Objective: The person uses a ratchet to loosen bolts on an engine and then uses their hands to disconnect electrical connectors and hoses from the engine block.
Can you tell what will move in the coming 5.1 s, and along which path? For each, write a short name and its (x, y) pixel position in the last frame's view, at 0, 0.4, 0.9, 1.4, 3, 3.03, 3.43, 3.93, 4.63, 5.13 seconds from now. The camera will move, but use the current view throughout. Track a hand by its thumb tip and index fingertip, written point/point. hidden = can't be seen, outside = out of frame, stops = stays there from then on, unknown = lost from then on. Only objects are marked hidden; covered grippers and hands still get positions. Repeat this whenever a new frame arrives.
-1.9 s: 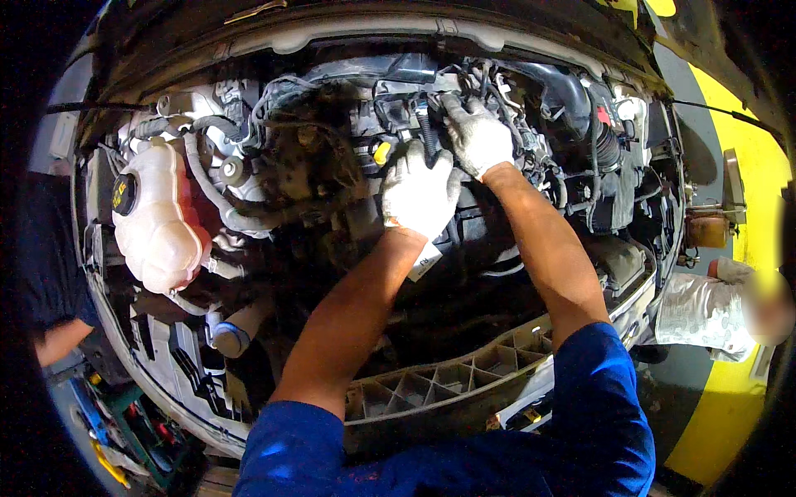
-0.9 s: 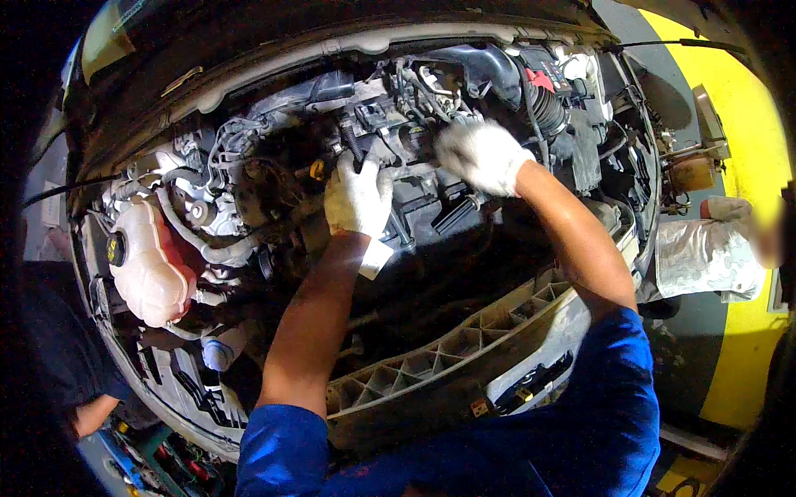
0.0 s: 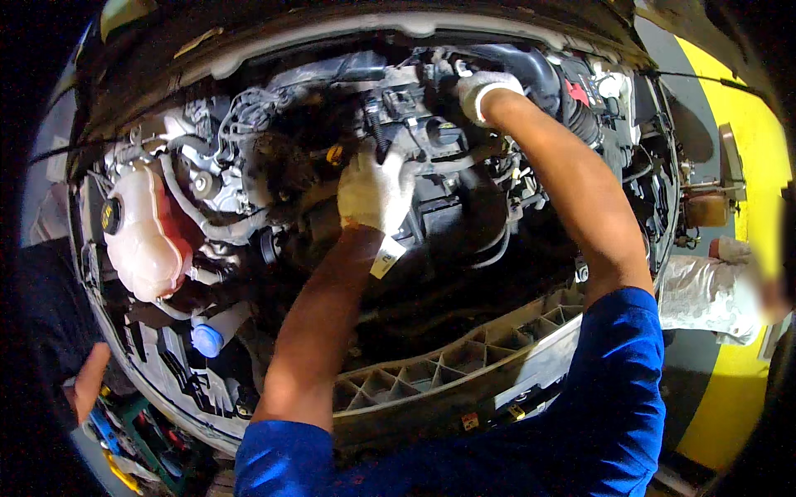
left hand: (408, 170)/(399, 142) (416, 168)/(405, 141) (420, 167)/(406, 145) (417, 165)/(405, 143) (417, 167)/(406, 138) (417, 167)/(407, 138) (415, 166)/(402, 140) (420, 168)/(408, 140) (411, 170)/(404, 144) (427, 195)/(412, 159)
right hand: (478, 108)/(472, 101) (464, 98)/(470, 94) (460, 93)/(466, 85) (466, 99)/(474, 70) (472, 113)/(469, 109) (472, 114)/(469, 110) (468, 111)/(466, 113) (448, 112)/(450, 110) (438, 108)/(447, 106) (446, 104)/(451, 94)

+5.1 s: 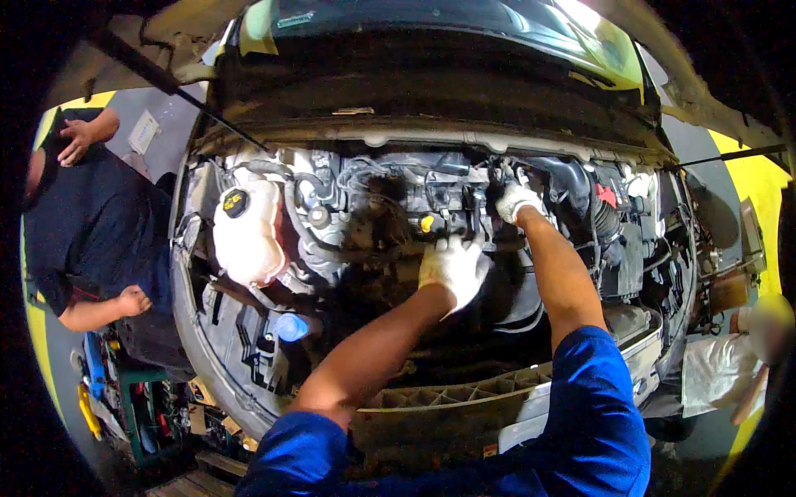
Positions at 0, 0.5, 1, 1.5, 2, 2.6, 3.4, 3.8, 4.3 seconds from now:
left hand: (484, 265)/(476, 238) (470, 358)/(462, 332) (419, 357)/(420, 327) (417, 354)/(414, 328) (415, 345)/(410, 320) (411, 347)/(409, 321) (416, 349)/(408, 322) (416, 351)/(408, 325) (427, 348)/(418, 322)
right hand: (503, 202)/(507, 194) (456, 129)/(463, 125) (429, 111)/(431, 100) (432, 107)/(435, 100) (418, 110)/(421, 98) (405, 92)/(406, 82) (400, 179)/(404, 176) stops

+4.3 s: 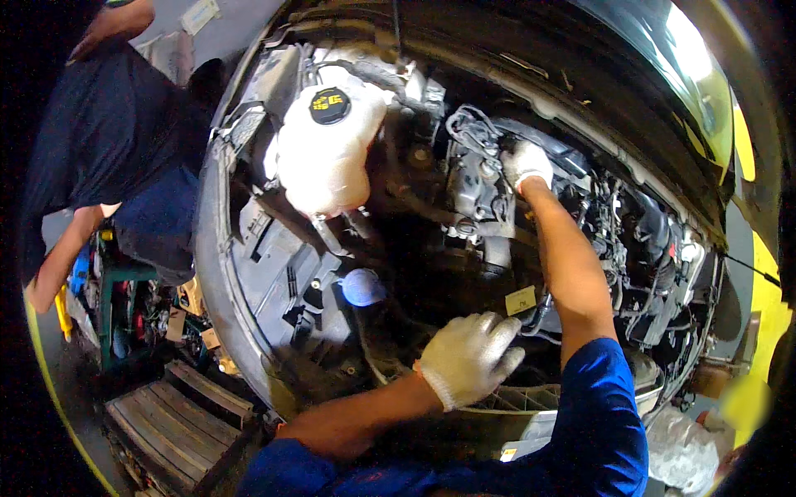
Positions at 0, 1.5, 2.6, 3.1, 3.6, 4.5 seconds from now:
left hand: (517, 353)/(514, 323) (507, 356)/(506, 325) (502, 355)/(500, 326) (500, 357)/(501, 326) stops

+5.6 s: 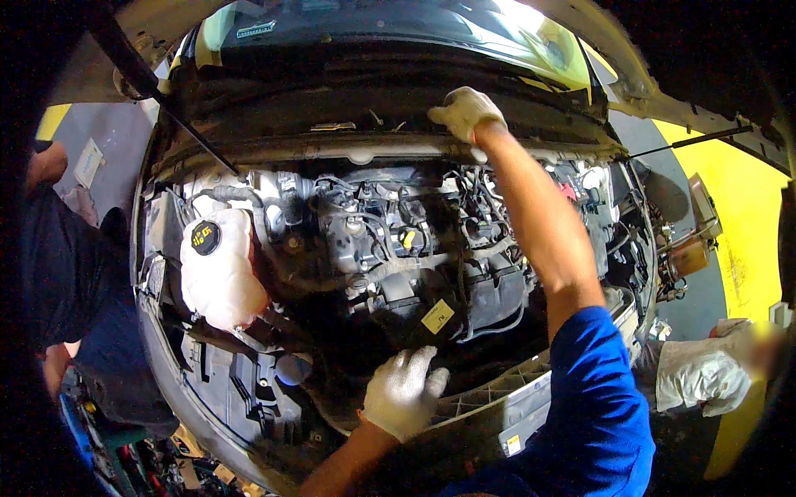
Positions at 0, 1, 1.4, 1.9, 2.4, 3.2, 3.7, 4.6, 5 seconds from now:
small metal bolt: (400, 125) (400, 88) (411, 192) hidden hidden hidden hidden hidden hidden
right hand: (435, 113)/(450, 113) (402, 93)/(401, 89) (409, 194)/(411, 195) (401, 192)/(408, 192) (406, 189)/(413, 188) (401, 210)/(415, 194) (403, 212)/(418, 199) (402, 201)/(411, 189) (400, 201)/(411, 193)

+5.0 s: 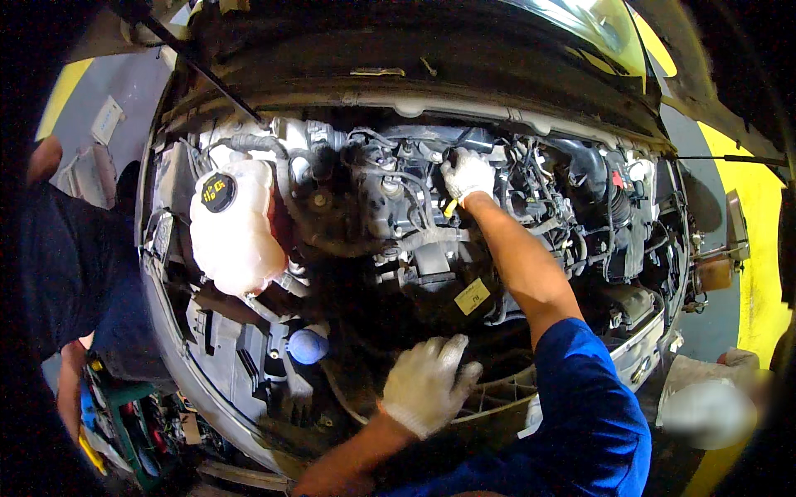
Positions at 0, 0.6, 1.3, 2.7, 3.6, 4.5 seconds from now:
right hand: (445, 165)/(457, 157) (442, 166)/(452, 159) (446, 160)/(453, 156) (438, 153)/(449, 154) (528, 164)/(525, 159) (491, 151)/(499, 148)

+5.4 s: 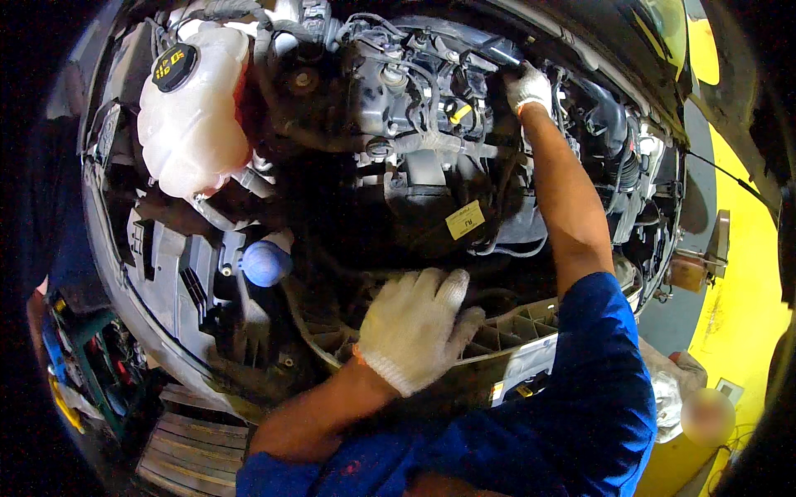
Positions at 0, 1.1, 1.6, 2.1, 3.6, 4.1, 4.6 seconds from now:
left hand: (473, 318)/(461, 275) (462, 313)/(452, 276) (459, 312)/(451, 274) (461, 311)/(453, 276) (459, 308)/(452, 277) (453, 314)/(444, 279) (456, 315)/(444, 278)
right hand: (508, 68)/(514, 68) (493, 77)/(507, 79) (491, 75)/(505, 80) (503, 90)/(509, 89) (572, 120)/(571, 118) (555, 95)/(554, 92) (545, 80)/(549, 78)

